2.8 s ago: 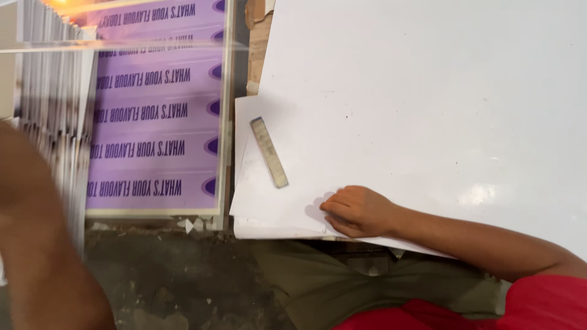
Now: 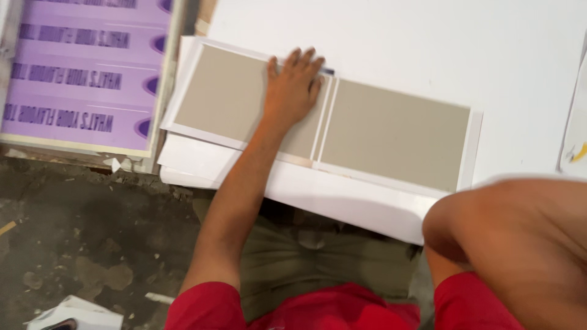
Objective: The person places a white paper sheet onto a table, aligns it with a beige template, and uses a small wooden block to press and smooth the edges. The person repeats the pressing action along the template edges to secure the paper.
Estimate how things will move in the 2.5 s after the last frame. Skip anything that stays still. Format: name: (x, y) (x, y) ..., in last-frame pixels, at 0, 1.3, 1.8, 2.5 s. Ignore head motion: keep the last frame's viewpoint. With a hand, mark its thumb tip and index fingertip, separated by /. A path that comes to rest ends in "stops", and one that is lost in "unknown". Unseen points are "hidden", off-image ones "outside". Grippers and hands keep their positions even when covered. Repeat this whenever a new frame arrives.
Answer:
right hand: outside (320, 50)/(320, 50) (326, 50)/(327, 42) (421, 13)/outside

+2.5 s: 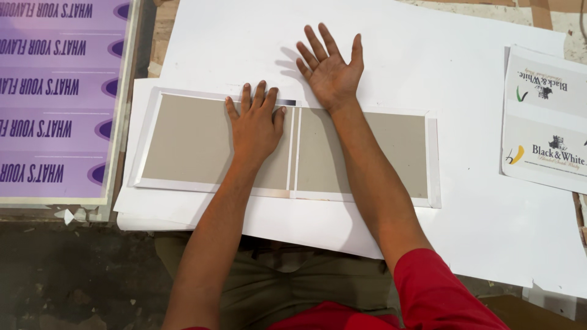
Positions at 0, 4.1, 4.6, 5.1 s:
left hand: (282, 109)/(273, 91) (271, 275)/(266, 270) (276, 272)/(271, 267) (288, 256)/(285, 252)

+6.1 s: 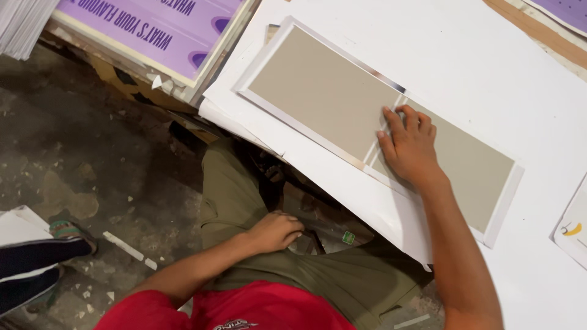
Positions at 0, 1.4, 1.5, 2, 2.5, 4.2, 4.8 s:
flat wooden stick with blue tip: (271, 34) (341, 96) (330, 93) (321, 87) (318, 74) (309, 64) (327, 78)
left hand: (301, 235)/(301, 230) (369, 82)/(372, 71) (364, 79)/(365, 64) (354, 70)/(349, 67) (344, 58)/(344, 54) (335, 53)/(332, 45) (357, 59)/(347, 49)
right hand: (380, 136)/(386, 112) (410, 89)/(429, 66) (407, 91)/(432, 68) (413, 97)/(445, 69) (416, 94)/(447, 73) (410, 90)/(429, 70) (405, 89)/(424, 70)

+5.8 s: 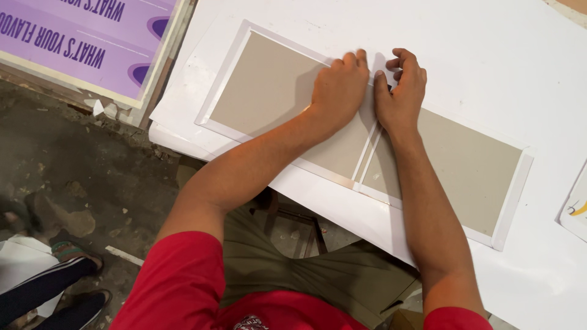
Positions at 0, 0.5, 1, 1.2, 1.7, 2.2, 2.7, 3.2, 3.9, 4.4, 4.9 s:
flat wooden stick with blue tip: (327, 94) (301, 74) (309, 81) (312, 83) (317, 92) (322, 100) (327, 108) (328, 103) (330, 96) (330, 72) (349, 78)
left hand: (347, 76)/(353, 50) (313, 57)/(317, 25) (340, 53)/(330, 36) (347, 63)/(340, 42) (341, 58)/(333, 39) (345, 74)/(341, 52) (356, 88)/(364, 63) (251, 22)/(252, 29) (362, 84)/(376, 55) (367, 79)/(384, 67) (366, 94)/(381, 99)
right hand: (379, 76)/(393, 54) (377, 76)/(391, 54) (377, 78)/(389, 56) (377, 76)/(389, 57) (375, 79)/(385, 61) (382, 83)/(382, 65) (390, 78)/(383, 63) (385, 76)/(383, 63) (420, 70)/(414, 62) (419, 70)/(412, 67) (423, 71)/(415, 72)

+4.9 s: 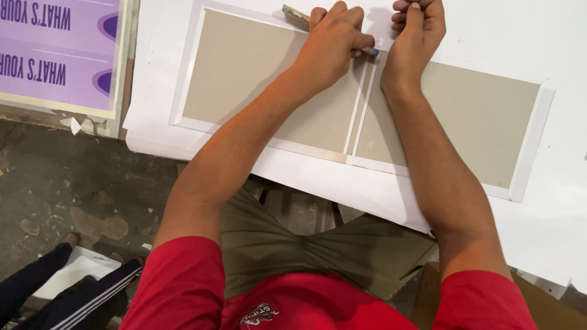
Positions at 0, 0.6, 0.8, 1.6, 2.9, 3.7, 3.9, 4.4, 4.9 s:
flat wooden stick with blue tip: (330, 32) (329, 72) (338, 62) (305, 33) (325, 36) (341, 54) (307, 32) (310, 36) (316, 40)
left hand: (353, 46)/(371, 49) (350, 105)/(359, 105) (368, 86)/(378, 78) (325, 11)/(307, 10) (348, 10)/(328, 9) (361, 29)/(345, 21) (330, 6)/(312, 1) (331, 9)/(313, 6) (338, 15)/(321, 2)
right hand: (416, 5)/(406, 7) (418, 4)/(408, 2) (419, 2)/outside (398, 0)/outside outside (381, 2)/outside (380, 4)/outside (376, 6)/(377, 0) (375, 8)/(375, 1)

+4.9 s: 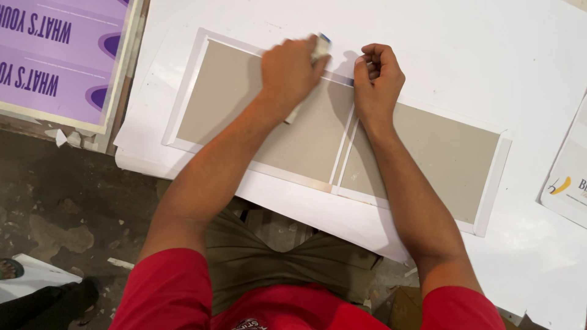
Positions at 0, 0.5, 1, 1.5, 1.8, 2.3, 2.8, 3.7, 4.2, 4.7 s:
flat wooden stick with blue tip: (307, 80) (312, 86) (314, 87) (309, 76) (301, 79) (290, 53) (294, 41) (374, 83) (374, 94) (373, 86)
left hand: (328, 61)/(314, 47) (338, 69)/(326, 49) (340, 72)/(329, 57) (334, 59)/(332, 40) (325, 61)/(328, 47) (293, 23)/(298, 9) (294, 31)/(298, 10) (286, 1)/(307, 20) (307, 8)/(320, 29) (317, 11)/(328, 33)
right hand: (362, 59)/(362, 54) (360, 60)/(360, 53) (359, 59)/(360, 54) (357, 62)/(358, 55) (353, 63)/(356, 54) (352, 63)/(354, 53) (326, 80)/(335, 54) (332, 83)/(340, 83) (335, 95)/(348, 95) (334, 96)/(344, 93)

